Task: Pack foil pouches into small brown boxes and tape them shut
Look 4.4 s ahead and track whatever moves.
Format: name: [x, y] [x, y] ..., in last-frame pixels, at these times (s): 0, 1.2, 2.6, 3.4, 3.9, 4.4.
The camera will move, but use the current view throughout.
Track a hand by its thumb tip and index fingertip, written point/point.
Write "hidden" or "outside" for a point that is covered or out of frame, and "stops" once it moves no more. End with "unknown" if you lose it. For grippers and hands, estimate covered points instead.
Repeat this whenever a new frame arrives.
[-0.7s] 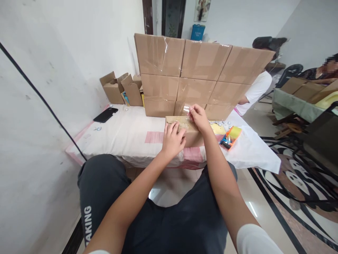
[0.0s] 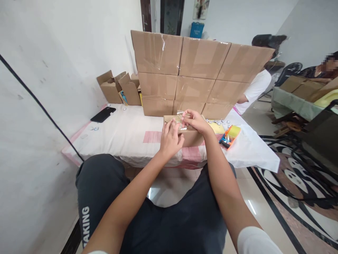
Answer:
small taped brown cardboard box: [185, 131] [185, 131] [259, 131] [242, 111] [239, 108] [242, 111]
left hand: [181, 135]/[180, 124] [183, 136]/[184, 132] [193, 152]/[193, 147] [191, 154]/[193, 148] [148, 122]/[146, 127] [111, 98]/[108, 95]
right hand: [180, 119]/[184, 117] [193, 117]/[194, 117] [259, 133]/[288, 132] [236, 114]/[255, 109] [230, 104]/[245, 97] [128, 110]/[125, 106]

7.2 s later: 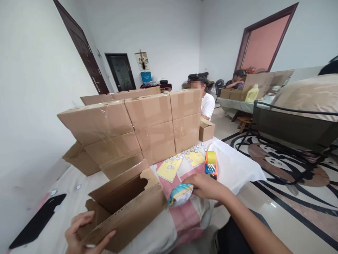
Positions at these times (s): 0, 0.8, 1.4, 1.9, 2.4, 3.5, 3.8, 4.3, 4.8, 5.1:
long brown cardboard box with flaps: [124, 208] [149, 226] [143, 214] [145, 209] [150, 206] [173, 200] [177, 219] [177, 221] [177, 218] [177, 221]
colorful foil pouch: [180, 195] [126, 218] [135, 217] [145, 208] stops
left hand: [112, 225]/[88, 222] [125, 246]/[111, 238] [119, 238]/[109, 225] unknown
right hand: [192, 192]/[187, 194] [150, 212]/[140, 212] [164, 204]/[154, 201] [163, 190]/[166, 189] [157, 192]/[165, 187] [191, 187]/[185, 186] [197, 175]/[189, 182] [199, 183]/[190, 187] [203, 186]/[194, 188] [198, 193]/[192, 195]

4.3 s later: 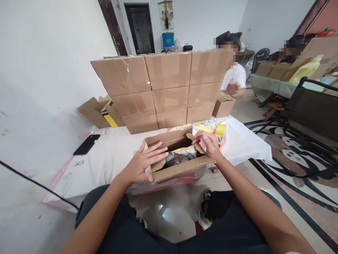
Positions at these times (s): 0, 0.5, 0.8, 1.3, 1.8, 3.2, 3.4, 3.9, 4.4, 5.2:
long brown cardboard box with flaps: [178, 157] [178, 156] [178, 159] [177, 155] [175, 158] [160, 142] stops
orange and blue tape dispenser with yellowish roll: [219, 134] [219, 134] [219, 134] [219, 134] [219, 134] [203, 146] [196, 150] [193, 154] stops
left hand: [153, 184]/[168, 153] [190, 163]/[196, 153] [183, 165]/[187, 159] [160, 161]/[153, 145] [154, 159]/[157, 148] [168, 164]/[172, 162] [183, 176]/[186, 174] [186, 175]/[187, 169] [187, 177]/[190, 173] [188, 178]/[187, 174]
right hand: [203, 135]/[194, 140] [205, 140]/[197, 140] [200, 145]/[194, 146] [207, 141]/[196, 133] [199, 143]/[191, 143] [202, 145]/[202, 142] [195, 150]/[194, 149] [189, 156]/[190, 155] [190, 159]/[190, 154] [189, 161]/[189, 152]

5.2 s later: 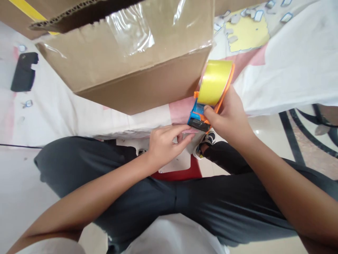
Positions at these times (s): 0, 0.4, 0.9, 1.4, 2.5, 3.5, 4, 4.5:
orange and blue tape dispenser with yellowish roll: [211, 94] [211, 95] [213, 95] [216, 96] [241, 101] [235, 125] [238, 125] [241, 125]
left hand: [192, 135]/[191, 129] [189, 136]/[186, 122] [203, 113]/[204, 117] [206, 118]/[207, 117] [211, 154]/[200, 158] [213, 159]/[211, 160] [212, 160]/[214, 163] [190, 162]/[182, 159]
right hand: [200, 107]/[203, 89] [200, 108]/[206, 89] [202, 104]/[206, 90] [231, 89]/[212, 100] [286, 74]/[242, 83] [256, 94]/[244, 103] unknown

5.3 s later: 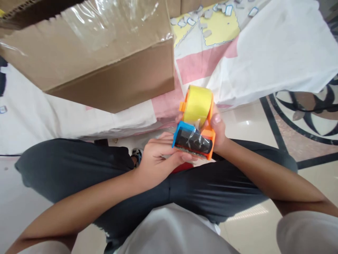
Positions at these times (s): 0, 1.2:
left hand: [194, 154]/[199, 162] [188, 147]/[188, 174]
right hand: [216, 109]/[190, 104] [218, 89]/[181, 113]

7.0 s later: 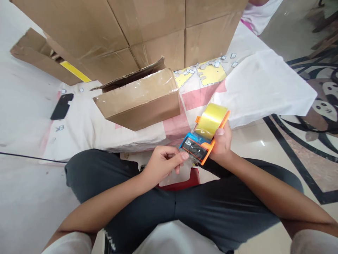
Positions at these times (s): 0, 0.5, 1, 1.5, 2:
orange and blue tape dispenser with yellowish roll: hidden [208, 132] [215, 126] stops
left hand: [190, 153]/[179, 167] [197, 163]/[179, 168] [195, 166]/[184, 142] [197, 174]/[194, 145] [192, 167]/[190, 139]

